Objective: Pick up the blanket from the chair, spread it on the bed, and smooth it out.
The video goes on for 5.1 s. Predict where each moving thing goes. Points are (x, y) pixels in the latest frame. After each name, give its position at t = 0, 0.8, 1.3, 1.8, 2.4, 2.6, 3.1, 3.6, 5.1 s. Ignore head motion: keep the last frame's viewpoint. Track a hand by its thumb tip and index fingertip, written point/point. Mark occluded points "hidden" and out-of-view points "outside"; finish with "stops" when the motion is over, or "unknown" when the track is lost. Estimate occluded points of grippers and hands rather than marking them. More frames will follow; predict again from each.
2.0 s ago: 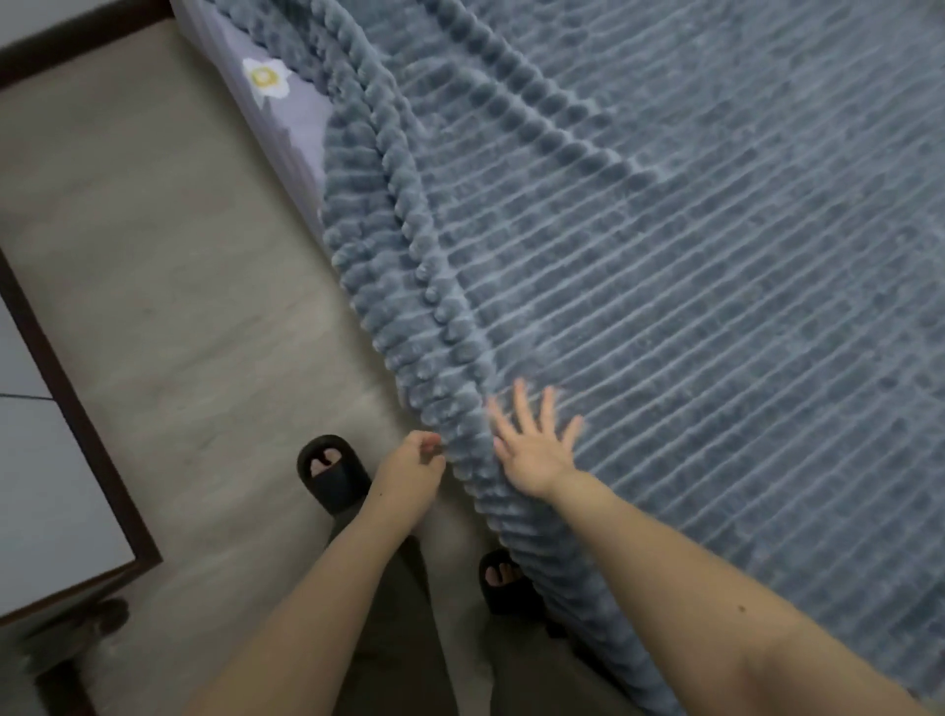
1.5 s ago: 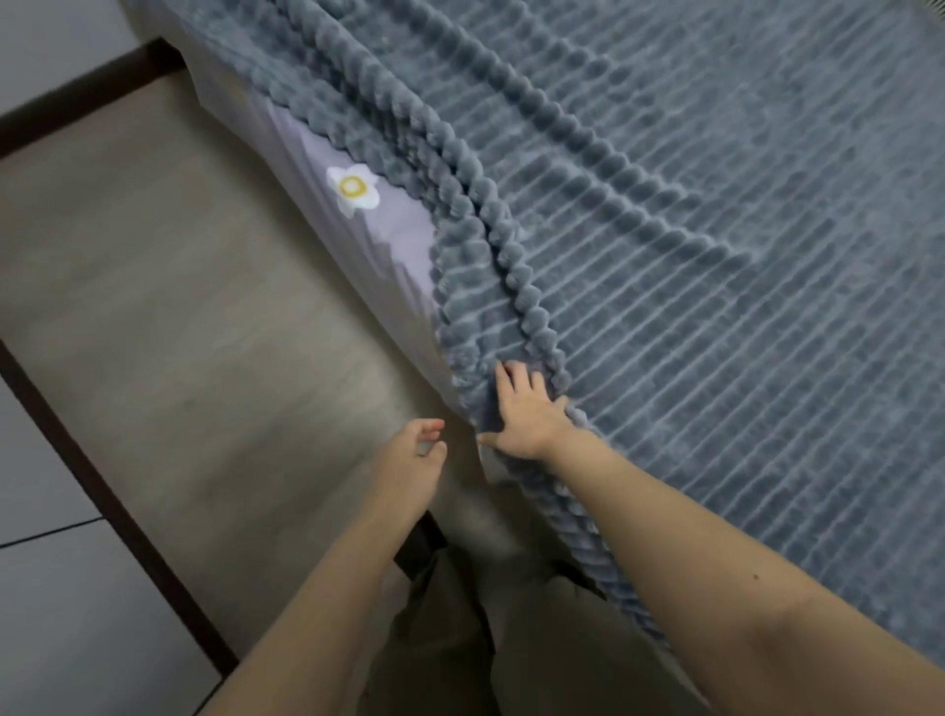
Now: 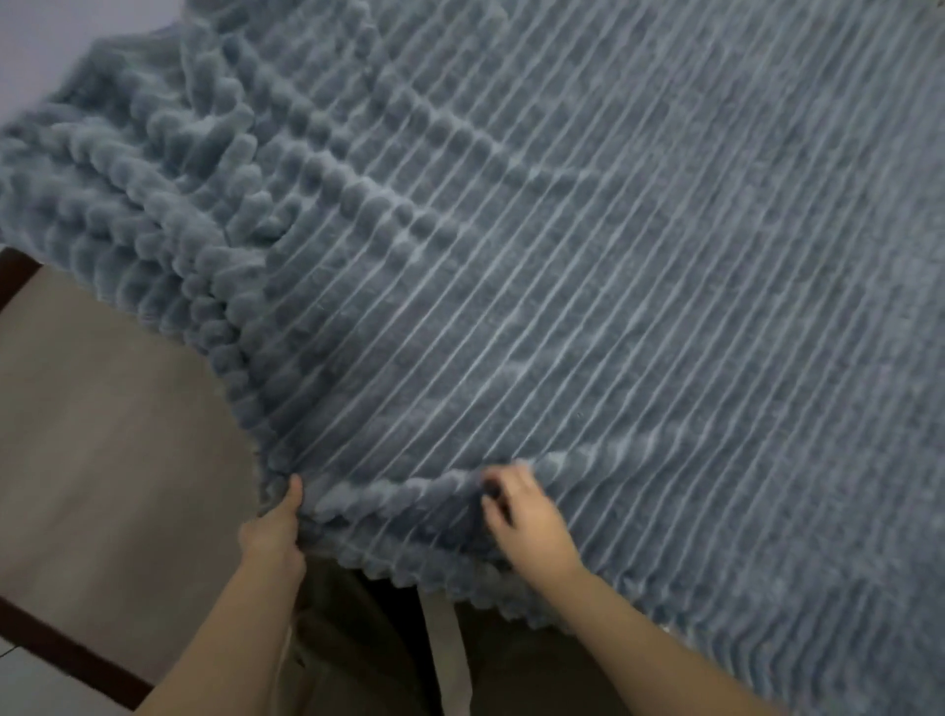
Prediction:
blue-gray ribbed blanket: (605, 281) (447, 209) (385, 140) (384, 73) (336, 66) (373, 123) (418, 210) (519, 286) (772, 460)
left hand: (308, 469)/(298, 487) (110, 428)/(139, 398) (22, 239)/outside (25, 98)/(24, 120) outside outside (43, 228)/(67, 202) (278, 415)/(326, 368) (635, 604)/(666, 566)
right hand: (486, 493)/(479, 473) (320, 466)/(326, 395) (221, 262)/(257, 223) (189, 242)/(190, 229) (121, 256)/(141, 249) (249, 329)/(280, 361) (268, 431)/(258, 426) (452, 489)/(452, 485) (657, 642)/(647, 625)

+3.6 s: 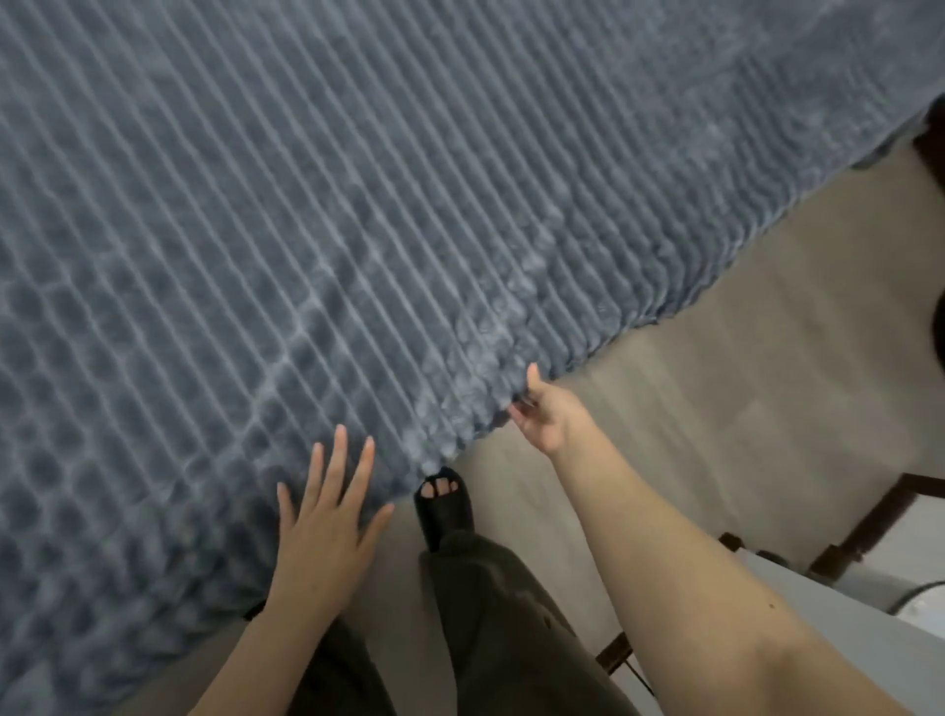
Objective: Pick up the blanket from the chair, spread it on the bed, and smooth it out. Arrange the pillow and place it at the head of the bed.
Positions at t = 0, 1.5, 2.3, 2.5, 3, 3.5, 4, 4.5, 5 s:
blue-gray ribbed blanket: (354, 221) (616, 72) (283, 143) stops
left hand: (395, 501)/(365, 441) (682, 250)/(663, 210) (642, 212)/(621, 201) (443, 199)/(399, 183) (412, 411)/(360, 387) (187, 634)/(154, 617) (68, 627)/(22, 607) outside outside
right hand: (525, 368)/(519, 369) (709, 253)/(694, 256) (753, 129)/(759, 103) (746, 132)/(775, 113) (518, 372)/(464, 356) (282, 459)/(248, 414) (150, 562)/(62, 534) outside outside

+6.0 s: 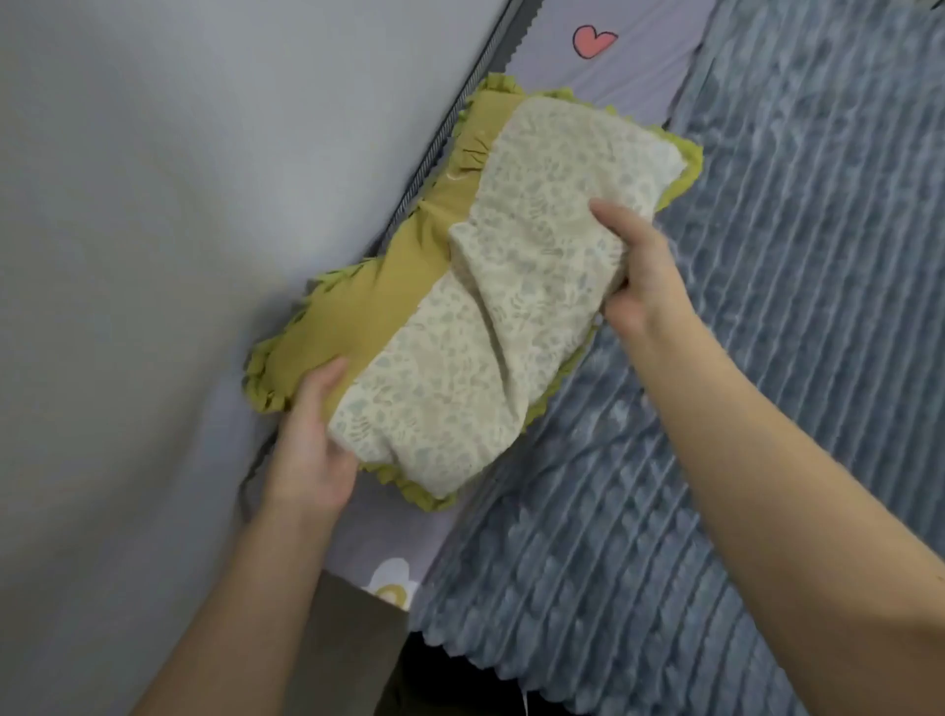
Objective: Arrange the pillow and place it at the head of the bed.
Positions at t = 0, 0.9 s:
yellow ruffled floral pillow: (472, 288) (409, 384)
left hand: (344, 362)/(372, 348) (293, 543)/(272, 554)
right hand: (582, 208)/(578, 207) (535, 309)/(581, 305)

